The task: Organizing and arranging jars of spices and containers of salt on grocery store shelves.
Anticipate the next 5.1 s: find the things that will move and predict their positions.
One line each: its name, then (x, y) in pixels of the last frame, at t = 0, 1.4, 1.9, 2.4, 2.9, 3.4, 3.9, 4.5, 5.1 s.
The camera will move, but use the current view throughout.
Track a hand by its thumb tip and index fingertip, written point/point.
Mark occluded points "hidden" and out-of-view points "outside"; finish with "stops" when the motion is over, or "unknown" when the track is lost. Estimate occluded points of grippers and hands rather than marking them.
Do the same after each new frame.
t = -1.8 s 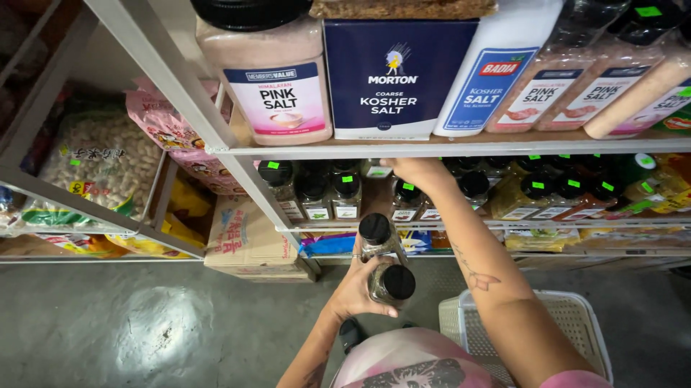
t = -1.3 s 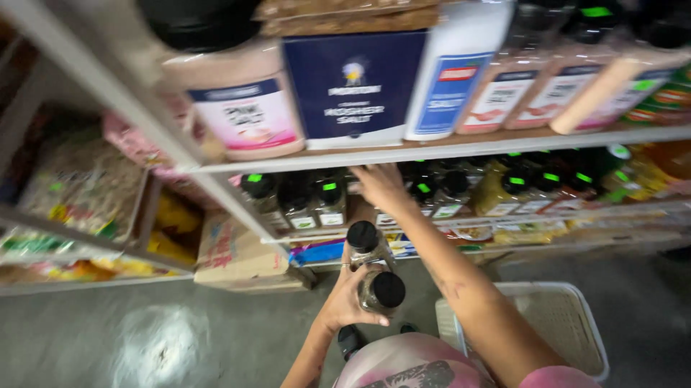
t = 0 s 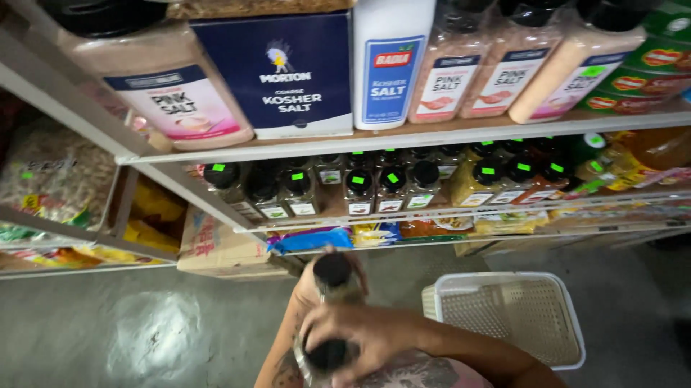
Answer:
black-lidded jar of dried green herbs: (323, 357) (328, 358) (287, 368) (258, 367) (258, 360) (285, 335) (388, 304) (491, 237) (480, 213)
black-lidded thyme jar: (338, 281) (393, 350) (354, 351) (322, 350) (323, 346) (375, 263) (424, 237) (420, 252) (420, 271)
black-lidded spice jar with green leaf label: hidden (477, 173) (339, 183) (322, 172) (335, 188) stops
left hand: (325, 245)/(356, 265) (373, 368)/(410, 348) (327, 378)/(370, 349) (298, 375)/(339, 344) (296, 370)/(339, 344) (381, 257)/(383, 245) (398, 233)/(412, 223) (411, 206)/(414, 208) (410, 218)/(431, 231)
right hand: (336, 375)/(313, 331) (463, 190)/(485, 169) (344, 203)/(351, 169) (322, 176)/(334, 140) (330, 197)/(336, 163) (293, 369)/(264, 299) (390, 284)/(387, 255) (526, 198)/(517, 189) (521, 195)/(520, 191)

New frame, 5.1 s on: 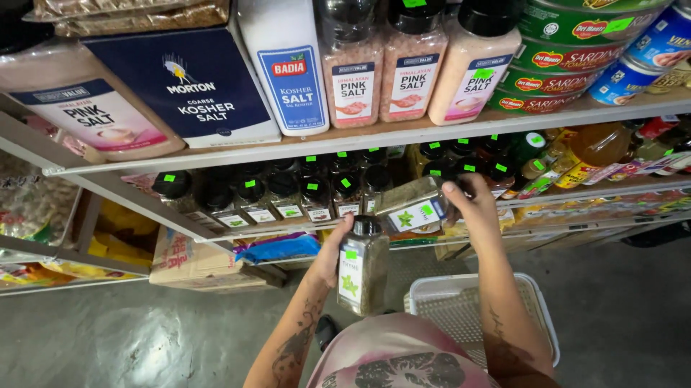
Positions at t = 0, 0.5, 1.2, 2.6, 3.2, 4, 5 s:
black-lidded jar of dried green herbs: (416, 206) (431, 216) (309, 217) (239, 244) (235, 246) (211, 276) (191, 264)
black-lidded thyme jar: (362, 266) (364, 281) (321, 269) (255, 292) (243, 294) (191, 328) (167, 267)
left hand: (349, 216)/(372, 227) (386, 272)/(395, 247) (330, 277)/(326, 230) (270, 290)/(264, 251) (265, 295)/(263, 256) (209, 320)/(208, 293) (186, 270)/(166, 252)
right hand: (449, 185)/(451, 182) (426, 215)/(446, 186) (380, 214)/(393, 181) (280, 201)/(276, 172) (234, 228)/(231, 206) (212, 286)/(214, 253) (206, 263)/(196, 247)

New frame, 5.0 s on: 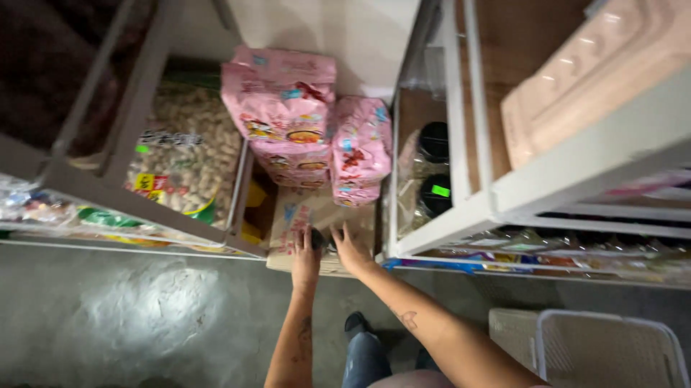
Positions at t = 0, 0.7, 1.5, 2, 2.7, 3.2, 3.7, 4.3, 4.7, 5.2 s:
black-lidded jar of dried green herbs: (334, 244) (332, 233) (331, 222) stops
black-lidded thyme jar: (313, 242) (311, 223) stops
left hand: (321, 247)/(306, 225) (381, 212)/(368, 213) (423, 223)/(425, 210) (430, 187)/(430, 179) (464, 214)/(469, 178) (459, 207)/(470, 176) (473, 194)/(475, 164) (459, 160)/(464, 120) (487, 130)/(475, 96) (435, 66)/(458, 44)
right hand: (343, 244)/(334, 226) (465, 196)/(466, 174) (448, 179)/(454, 159) (454, 206)/(452, 169) (492, 217)/(491, 175) (486, 213)/(488, 178) (496, 187)/(505, 150) (487, 165)/(497, 127) (491, 150)/(510, 109) (510, 96)/(523, 65)

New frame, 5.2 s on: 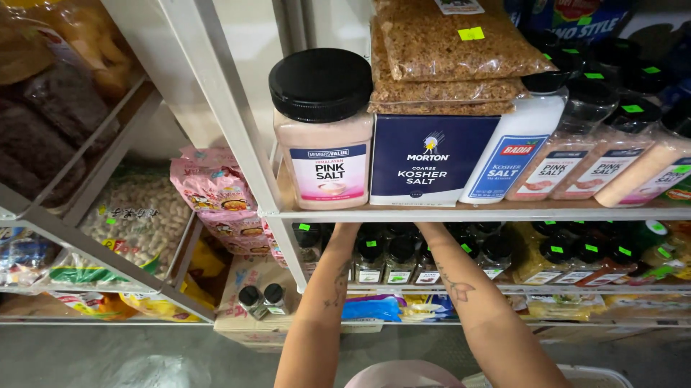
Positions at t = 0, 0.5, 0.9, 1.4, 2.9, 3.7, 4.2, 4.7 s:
left hand: (339, 171)/(357, 156) (338, 191)/(357, 176) (351, 196)/(363, 179) (412, 295)/(413, 261) (455, 302)/(452, 271) (443, 261)/(435, 224) (444, 221)/(437, 203) (439, 220)/(434, 198)
right hand: (418, 191)/(419, 168) (403, 198)/(413, 180) (375, 204)/(383, 182) (437, 291)/(434, 269) (477, 298)/(478, 264) (462, 262)/(472, 221) (465, 229)/(472, 205) (474, 221)/(478, 195)

